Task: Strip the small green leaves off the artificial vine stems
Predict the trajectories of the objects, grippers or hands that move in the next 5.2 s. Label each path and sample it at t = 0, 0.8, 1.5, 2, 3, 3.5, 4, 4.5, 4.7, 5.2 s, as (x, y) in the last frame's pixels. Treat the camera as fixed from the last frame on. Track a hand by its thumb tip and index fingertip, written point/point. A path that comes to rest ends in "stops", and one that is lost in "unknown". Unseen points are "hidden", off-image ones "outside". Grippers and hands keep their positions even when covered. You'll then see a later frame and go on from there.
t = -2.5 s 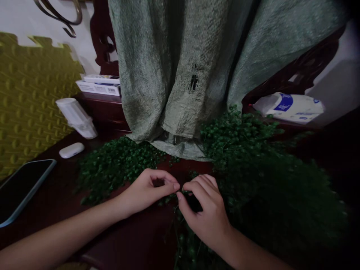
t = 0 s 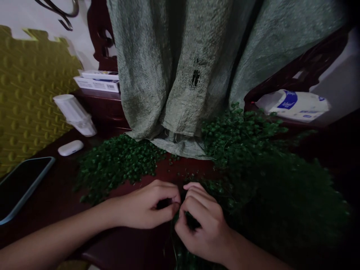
small green vine sprig: (180, 208) (170, 174) (169, 159) hidden hidden hidden hidden hidden hidden hidden
small green vine sprig: hidden hidden (179, 195) (180, 185) (182, 195) (183, 197) (189, 177) (193, 180) (193, 179) (194, 184)
left hand: (175, 206)/(173, 215) (167, 171)/(169, 174) (156, 167)/(171, 163) (181, 188)/(185, 189) (180, 201)/(182, 209) (183, 207)/(189, 216) (182, 208)/(194, 208) (140, 182)/(149, 147) (146, 269)/(157, 210) (147, 203)/(147, 167)
right hand: (185, 209)/(184, 225) (185, 200)/(182, 208) (195, 183)/(182, 173) (186, 187)/(183, 185) (187, 192)/(179, 195) (185, 194)/(178, 201) (191, 177)/(185, 172) (190, 178)/(191, 180) (191, 177)/(192, 180) (190, 183)/(191, 184)

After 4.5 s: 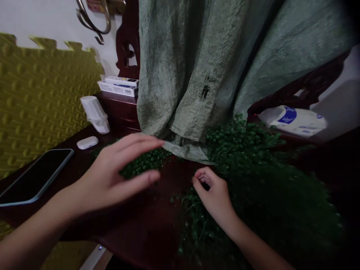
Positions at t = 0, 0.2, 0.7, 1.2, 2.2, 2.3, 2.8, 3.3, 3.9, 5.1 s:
thin green vine stem: hidden hidden hidden hidden (184, 189) (183, 189) (176, 185) (177, 189) (175, 192) (175, 197)
left hand: (156, 174)/(166, 146) (152, 253)/(165, 202) (154, 197)/(155, 165) (166, 171)/(169, 153) (179, 193)/(181, 189) (179, 192)/(179, 187) (176, 196)/(176, 193) (180, 197)/(181, 184) (175, 194)/(173, 188) (177, 203)/(171, 194)
right hand: (194, 179)/(195, 180) (194, 178)/(196, 180) (194, 183)/(194, 184) (195, 179)/(195, 180) (204, 198)/(196, 197) (197, 203)/(188, 201) (185, 189)/(178, 191) (187, 191)/(183, 191) (184, 194)/(178, 196) (186, 210)/(182, 218)

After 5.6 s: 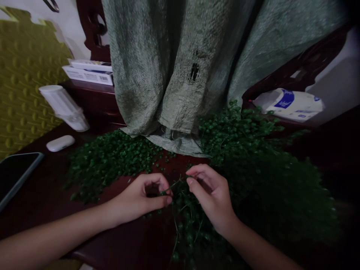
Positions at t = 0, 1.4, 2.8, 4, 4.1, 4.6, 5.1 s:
thin green vine stem: (174, 185) (169, 184) (166, 192) (164, 168) (163, 168) (162, 166) hidden
left hand: (174, 201)/(166, 198) (166, 193)/(165, 186) (171, 204)/(169, 196) (154, 172)/(157, 164) (153, 171)/(156, 167) (153, 168)/(157, 169) (156, 194)/(176, 184)
right hand: (189, 179)/(188, 177) (189, 195)/(187, 199) (175, 200)/(170, 210) (182, 192)/(176, 196) (184, 189)/(178, 193) (186, 182)/(182, 187) (181, 183)/(177, 186)

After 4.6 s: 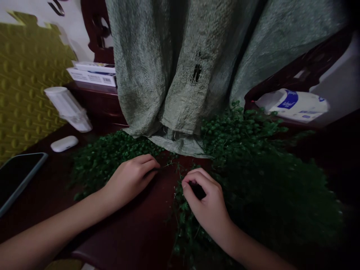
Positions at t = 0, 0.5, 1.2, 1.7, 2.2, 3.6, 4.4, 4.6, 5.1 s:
small green vine sprig: hidden (178, 192) (174, 195) (173, 193) (174, 193) (171, 203) (171, 205) (171, 203) (172, 201)
left hand: (156, 169)/(159, 170) (158, 195)/(179, 185) (166, 197)/(174, 197) (166, 193)/(175, 194) (168, 197)/(175, 201) (169, 207)/(165, 214) (166, 207)/(168, 215) (165, 206)/(168, 213) (166, 202)/(169, 209)
right hand: (189, 183)/(184, 188) (184, 184)/(180, 187) (181, 197)/(171, 193) (179, 197)/(173, 189) (180, 194)/(174, 192) (177, 204)/(174, 209) (177, 207)/(173, 211) (177, 206)/(172, 209) (179, 202)/(175, 205)

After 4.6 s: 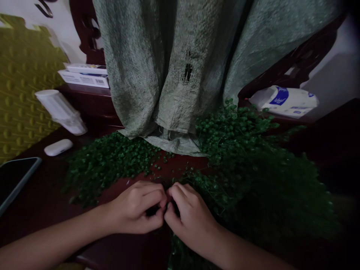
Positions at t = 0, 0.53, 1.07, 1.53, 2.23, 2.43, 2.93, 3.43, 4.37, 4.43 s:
small green vine sprig: (167, 202) (168, 200) (168, 198) (167, 200) (170, 193) (170, 194) (169, 195) (171, 197) (166, 197) (165, 196)
left hand: (161, 205)/(164, 212) (162, 201)/(165, 208) (163, 201)/(166, 208) (162, 200)/(166, 207) (164, 197)/(164, 201) (163, 197)/(165, 199) (164, 199)/(167, 199) (169, 200)/(168, 200) (161, 198)/(160, 209) (161, 195)/(159, 205)
right hand: (174, 205)/(169, 208) (175, 201)/(171, 204) (175, 200)/(171, 203) (175, 200)/(169, 203) (181, 185)/(178, 186) (180, 186)/(177, 187) (174, 193)/(169, 194) (176, 195)/(171, 197) (180, 190)/(178, 192) (179, 193)/(175, 194)

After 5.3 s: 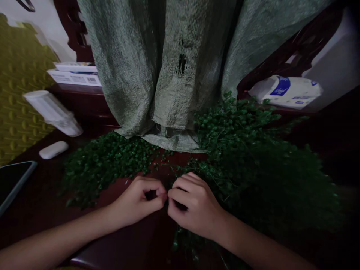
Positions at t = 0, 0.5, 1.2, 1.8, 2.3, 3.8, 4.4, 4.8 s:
small green vine sprig: (167, 195) (169, 198) (159, 167) (151, 157) hidden hidden hidden hidden
small green vine sprig: hidden hidden hidden (176, 179) (170, 181) (167, 191) stops
left hand: (165, 195)/(160, 207) (167, 200)/(164, 209) (157, 170)/(160, 169) (146, 159)/(152, 158) (162, 186)/(172, 179) (171, 186)/(161, 204) (166, 190)/(165, 197) (168, 191)/(164, 199)
right hand: (173, 196)/(172, 206) (175, 198)/(176, 209) (182, 180)/(179, 189) (176, 208)/(169, 211) (177, 183)/(170, 176) (171, 191)/(171, 198) (173, 190)/(169, 196) (172, 193)/(169, 201)

